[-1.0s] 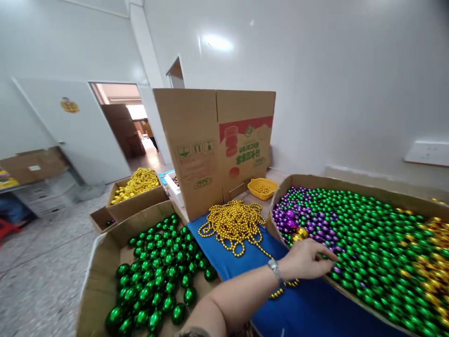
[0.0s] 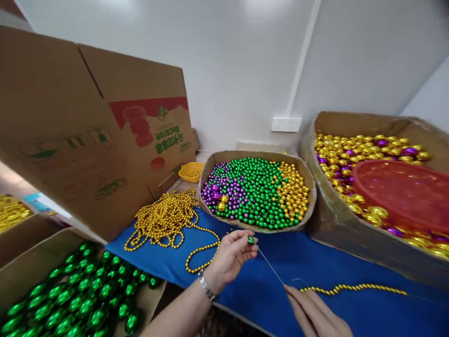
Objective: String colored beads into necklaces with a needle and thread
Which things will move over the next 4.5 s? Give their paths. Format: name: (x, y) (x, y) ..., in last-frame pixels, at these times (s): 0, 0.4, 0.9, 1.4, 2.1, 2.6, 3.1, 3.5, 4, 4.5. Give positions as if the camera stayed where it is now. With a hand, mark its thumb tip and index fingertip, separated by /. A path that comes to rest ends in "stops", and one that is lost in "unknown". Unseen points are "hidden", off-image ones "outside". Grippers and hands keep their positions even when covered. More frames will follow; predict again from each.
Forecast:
long needle with thread: hidden (269, 265) (272, 256) (272, 256) (277, 255) (276, 255) (279, 262) (280, 265) (280, 266) (279, 269)
small green bead: (251, 241) (252, 242) (287, 280) (286, 279) (290, 278) (289, 275) (287, 275) (288, 278) (288, 279) (288, 282)
large gold bead: (224, 199) (224, 199) (224, 199) (224, 199) (246, 204) (256, 220) (266, 241) (267, 245) (267, 246) (266, 249)
left hand: (248, 236)/(252, 233) (255, 244)/(253, 233) (228, 204)/(228, 197) (224, 197)/(224, 194) (251, 204)/(253, 198) (253, 213)/(257, 213) (265, 239)/(266, 230) (265, 242)/(267, 234) (264, 244)/(269, 234) (270, 253)/(270, 238)

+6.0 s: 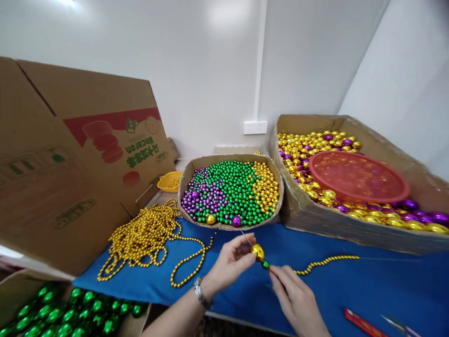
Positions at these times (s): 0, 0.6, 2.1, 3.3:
long needle with thread: (251, 245) (258, 244) (249, 256) hidden
small green bead: (265, 265) (272, 264) (268, 276) hidden
large gold bead: (257, 253) (263, 251) (256, 264) hidden
left hand: (256, 255)/(256, 236) (216, 203)/(218, 202) (235, 239)/(236, 234) (271, 288)/(265, 254)
right hand: (273, 276)/(265, 267) (281, 276)/(274, 266) (280, 291)/(271, 279) (273, 274)/(260, 263)

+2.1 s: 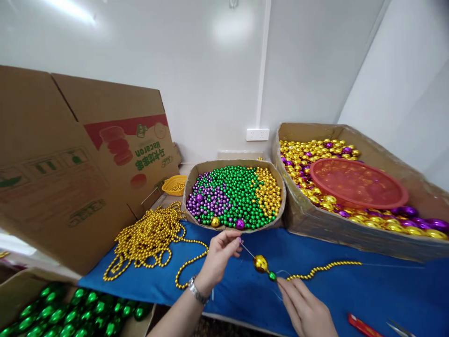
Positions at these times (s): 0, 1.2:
left hand: (240, 238)/(241, 235) (275, 289)/(268, 256)
right hand: (283, 290)/(274, 279) (276, 276)/(264, 265)

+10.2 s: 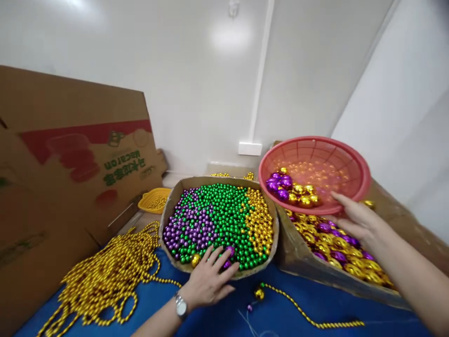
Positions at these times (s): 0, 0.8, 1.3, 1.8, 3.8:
red plastic basket: (314, 174) (235, 202) (229, 204) outside outside
bunch of large gold and purple beads: (291, 190) (226, 233) (222, 242) stops
left hand: (230, 287)/(240, 263) (233, 289)/(239, 260) (236, 290)/(235, 254) outside outside
right hand: (329, 190)/(324, 189) (260, 208)/(267, 188) (267, 218)/(275, 191) (141, 323)/outside unknown

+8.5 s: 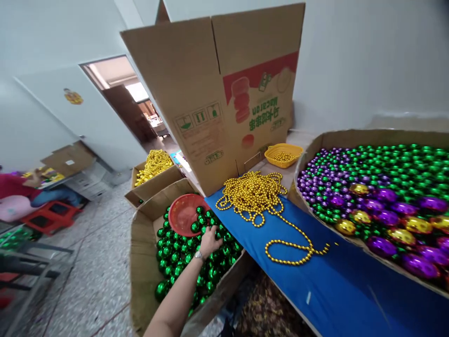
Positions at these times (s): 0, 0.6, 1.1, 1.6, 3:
large green bead: hidden (318, 258) (335, 267) (340, 269) outside
left hand: (222, 238)/(219, 227) (304, 244)/(318, 238) (323, 249)/(336, 252) (328, 253)/(340, 255) outside/(405, 312)

